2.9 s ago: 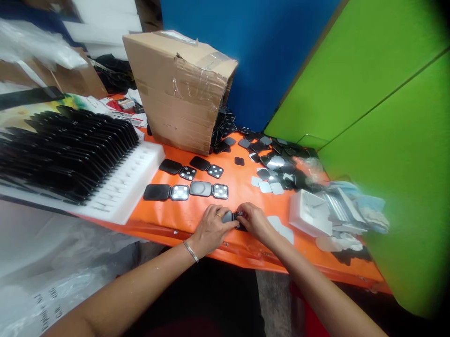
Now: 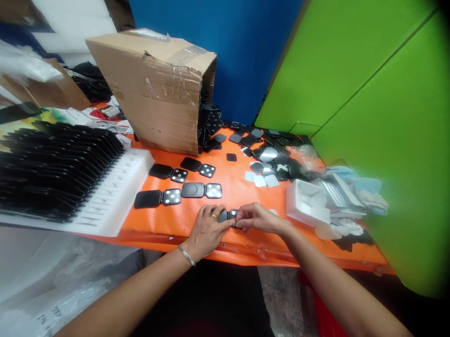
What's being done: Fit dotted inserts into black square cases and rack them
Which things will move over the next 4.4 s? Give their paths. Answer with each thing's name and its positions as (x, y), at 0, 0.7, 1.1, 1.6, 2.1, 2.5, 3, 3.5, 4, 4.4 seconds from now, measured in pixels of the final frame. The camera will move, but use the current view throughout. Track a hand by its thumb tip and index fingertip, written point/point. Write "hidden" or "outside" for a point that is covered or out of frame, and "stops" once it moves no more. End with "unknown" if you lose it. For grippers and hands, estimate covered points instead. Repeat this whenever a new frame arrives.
left hand: (227, 224)/(238, 218) (227, 224)/(238, 218) (225, 226)/(242, 224) (226, 226)/(242, 223) (225, 227)/(243, 223) stops
right hand: (237, 225)/(238, 225) (248, 223)/(247, 230) (248, 225)/(244, 225) (248, 246)/(248, 245) (246, 223)/(248, 223) (246, 227)/(246, 228) (253, 242)/(251, 238) (245, 225)/(247, 230) (249, 226)/(246, 227) (246, 229)/(245, 228)

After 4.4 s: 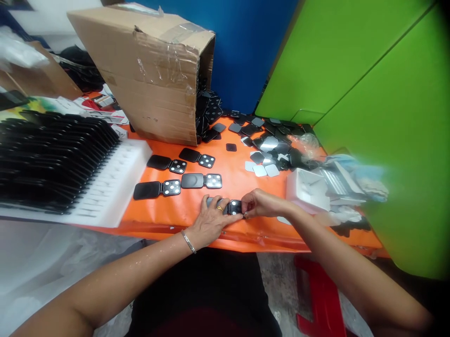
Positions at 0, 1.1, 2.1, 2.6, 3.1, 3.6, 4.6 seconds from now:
left hand: (225, 221)/(244, 215) (229, 227)/(246, 216) (231, 216)/(244, 208) (237, 216)/(244, 207) (236, 216)/(242, 208) (236, 218)/(241, 207) (232, 216)/(238, 213)
right hand: (246, 218)/(244, 217) (256, 231)/(254, 228) (248, 206)/(244, 207) (249, 208)/(245, 209) (250, 221)/(248, 217) (247, 217)/(247, 218) (250, 221)/(248, 219)

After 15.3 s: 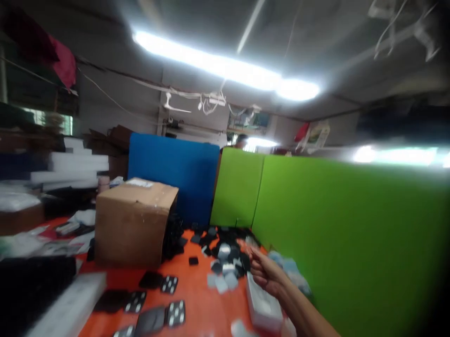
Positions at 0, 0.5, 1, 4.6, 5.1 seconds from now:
black hinged square case: hidden outside outside outside (173, 331)
right hand: (249, 241)/(255, 255) (244, 329)/outside outside unknown

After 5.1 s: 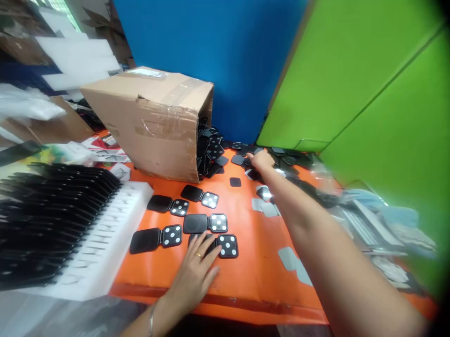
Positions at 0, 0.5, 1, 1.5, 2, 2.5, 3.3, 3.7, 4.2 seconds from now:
black hinged square case: (214, 246) (215, 246) (208, 240) (206, 244) stops
black hinged square case: hidden hidden (251, 276) (253, 282) (260, 300) (238, 277) (231, 276) (236, 273) (234, 274)
left hand: (213, 266)/(222, 248) (215, 265)/(222, 246) (207, 251)/(214, 243) (253, 313)/(255, 304) (257, 294)/(264, 292) (241, 286)/(241, 272) (266, 281)/(270, 267) (241, 284)/(241, 265) (238, 282)/(239, 265)

